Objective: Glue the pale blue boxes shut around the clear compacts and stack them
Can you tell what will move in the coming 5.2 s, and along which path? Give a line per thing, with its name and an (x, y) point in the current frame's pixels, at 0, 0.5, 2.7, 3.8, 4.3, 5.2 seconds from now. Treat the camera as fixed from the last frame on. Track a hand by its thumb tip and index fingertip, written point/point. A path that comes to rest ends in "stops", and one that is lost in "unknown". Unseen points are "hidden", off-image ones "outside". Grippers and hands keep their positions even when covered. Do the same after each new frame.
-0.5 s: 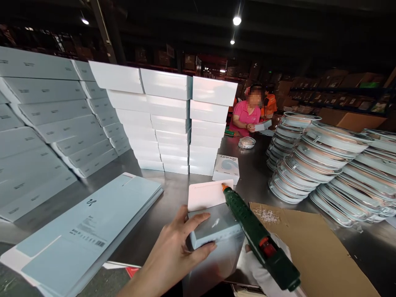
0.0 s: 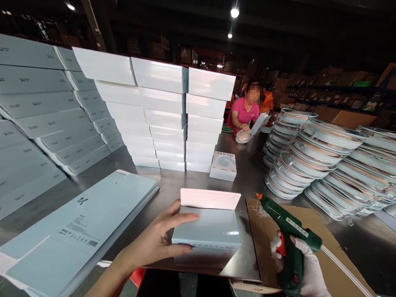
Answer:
pale blue box: (207, 227) (209, 231) (226, 155) stops
pale blue box: (77, 227) (77, 227) (97, 227) (210, 233) (199, 254) (203, 263)
green hot glue gun: (291, 231) (286, 237) (286, 237) (286, 237) (285, 238) (273, 254)
left hand: (191, 249)/(200, 219) (191, 254)/(199, 225) (88, 200)/(68, 201) (177, 212)/(187, 202) (179, 254)/(182, 226) (196, 284)/(201, 250)
right hand: (285, 239)/(280, 237) (238, 255)/(254, 201) (215, 232)/(211, 220) (239, 225)/(246, 193) (288, 237)/(293, 235) unknown

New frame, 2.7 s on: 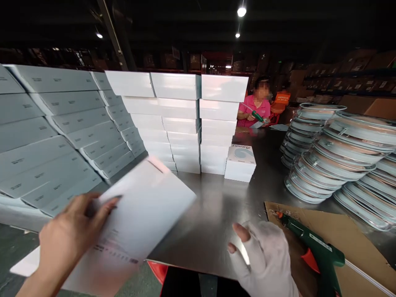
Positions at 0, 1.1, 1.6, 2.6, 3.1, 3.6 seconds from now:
pale blue box: (127, 227) (234, 240) (222, 258) (223, 267) (230, 271) (229, 281)
green hot glue gun: (312, 246) (312, 246) (313, 248) (299, 266) (291, 275) hidden
left hand: (119, 202)/(104, 203) (197, 216)/(204, 206) (200, 258)/(201, 230) (217, 290)/(220, 255) (215, 286)/(216, 255) outside/(216, 266)
right hand: (235, 238)/(230, 225) (259, 232)/(265, 198) (317, 248)/(322, 245) unknown

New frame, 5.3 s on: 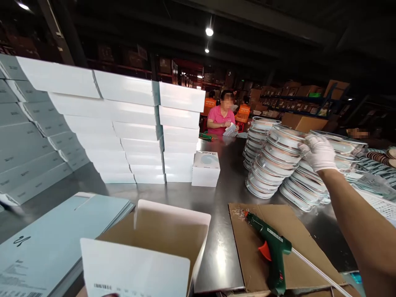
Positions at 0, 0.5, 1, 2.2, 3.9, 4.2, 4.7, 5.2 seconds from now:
pale blue box: hidden (171, 269) (187, 252) (180, 242) (190, 244) (186, 251) (183, 248) (229, 167)
green hot glue gun: (270, 241) (270, 241) (270, 241) (264, 243) hidden (227, 235) stops
clear compact: (296, 139) (251, 176) (186, 232) hidden hidden hidden hidden hidden

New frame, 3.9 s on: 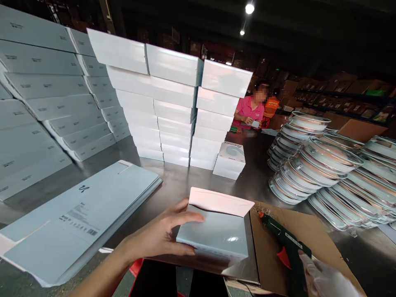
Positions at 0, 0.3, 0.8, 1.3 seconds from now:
pale blue box: (215, 231) (214, 237) (211, 233) (261, 164)
left hand: (191, 254)/(202, 222) (193, 250)/(198, 218) (191, 240)/(195, 231) (144, 194)/(143, 182)

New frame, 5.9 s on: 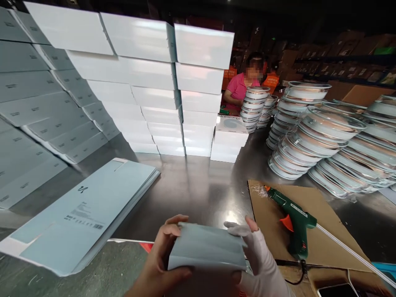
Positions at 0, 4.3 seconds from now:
pale blue box: (207, 260) (209, 235)
left hand: (188, 261)/(180, 235) (181, 231)/(188, 210)
right hand: (228, 277)/(235, 217) (235, 241)/(245, 212)

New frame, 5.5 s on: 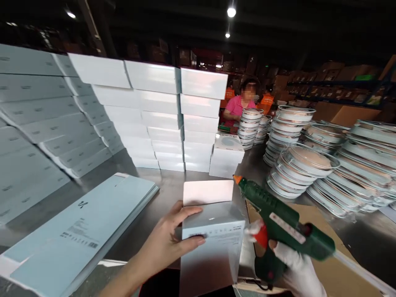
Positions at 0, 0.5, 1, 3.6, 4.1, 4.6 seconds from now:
pale blue box: (212, 235) (215, 232) (213, 236) (230, 134) stops
pale blue box: (80, 227) (80, 227) (80, 227) (150, 240) (186, 270) (209, 234)
green hot glue gun: (285, 227) (293, 233) (302, 239) (290, 237) stops
left hand: (200, 236)/(203, 212) (215, 246)/(215, 219) (200, 239)/(204, 214) (119, 229)/(104, 230) unknown

